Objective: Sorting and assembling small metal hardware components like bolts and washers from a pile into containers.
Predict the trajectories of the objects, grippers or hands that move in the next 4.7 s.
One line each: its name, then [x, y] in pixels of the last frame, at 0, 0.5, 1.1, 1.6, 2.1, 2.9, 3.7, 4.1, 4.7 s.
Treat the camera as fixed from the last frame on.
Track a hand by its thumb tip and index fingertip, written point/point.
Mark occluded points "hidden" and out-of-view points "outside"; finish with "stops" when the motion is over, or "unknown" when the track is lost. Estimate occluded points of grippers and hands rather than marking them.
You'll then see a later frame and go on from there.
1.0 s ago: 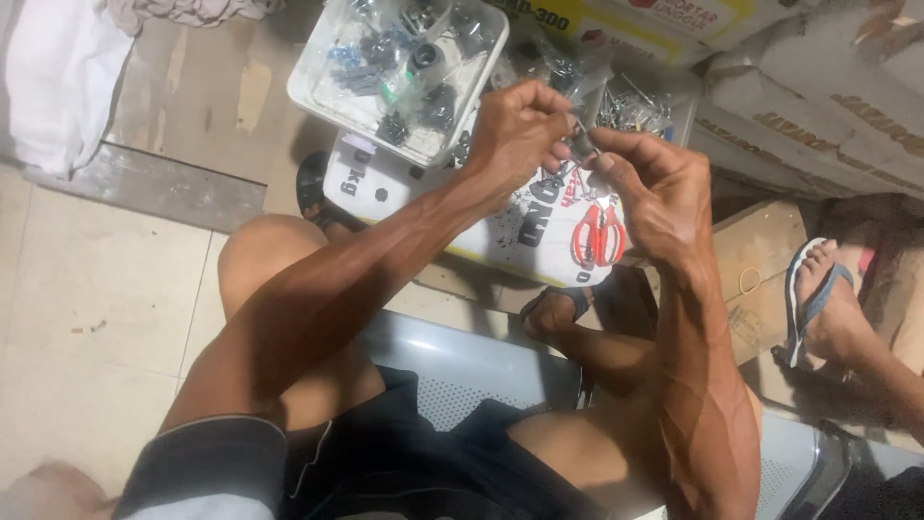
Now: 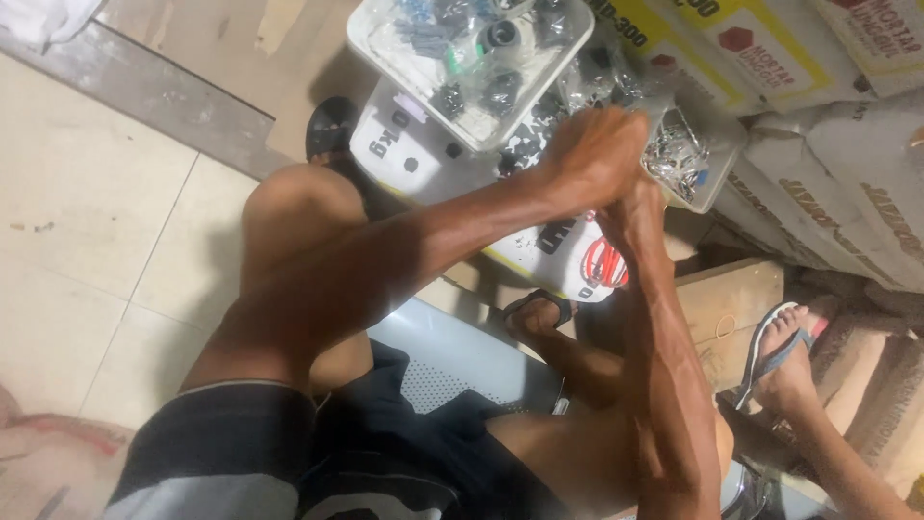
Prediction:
silver metal nail: hidden hidden hidden hidden [671, 194] [667, 175] hidden hidden hidden
left hand: [616, 174]/[620, 173] [614, 137]/[614, 136] [533, 162]/[536, 144] [535, 147]/[535, 144] [614, 171]/[610, 170] [656, 159]/[664, 147] [615, 180]/[609, 170] [604, 177]/[595, 175] [555, 189]/[552, 192]
right hand: [599, 201]/[609, 186] [613, 215]/[614, 207] [610, 240]/[602, 224] [629, 229]/[622, 221] [663, 219]/[672, 185] [674, 202]/[677, 178] [599, 169]/[596, 159] [579, 178]/[578, 171] [621, 220]/[619, 211]

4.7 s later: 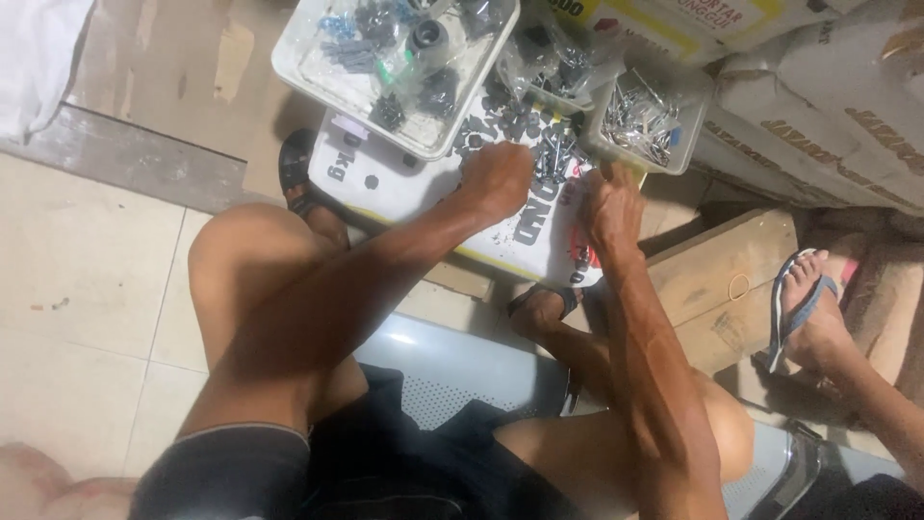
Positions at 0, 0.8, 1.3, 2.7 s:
left hand: [513, 180]/[511, 183] [525, 121]/[522, 129] [574, 129]/[572, 130] [513, 177]/[514, 183]
right hand: [596, 198]/[592, 188] [608, 209]/[598, 201] [597, 182]/[590, 151] [544, 151]/[542, 170]

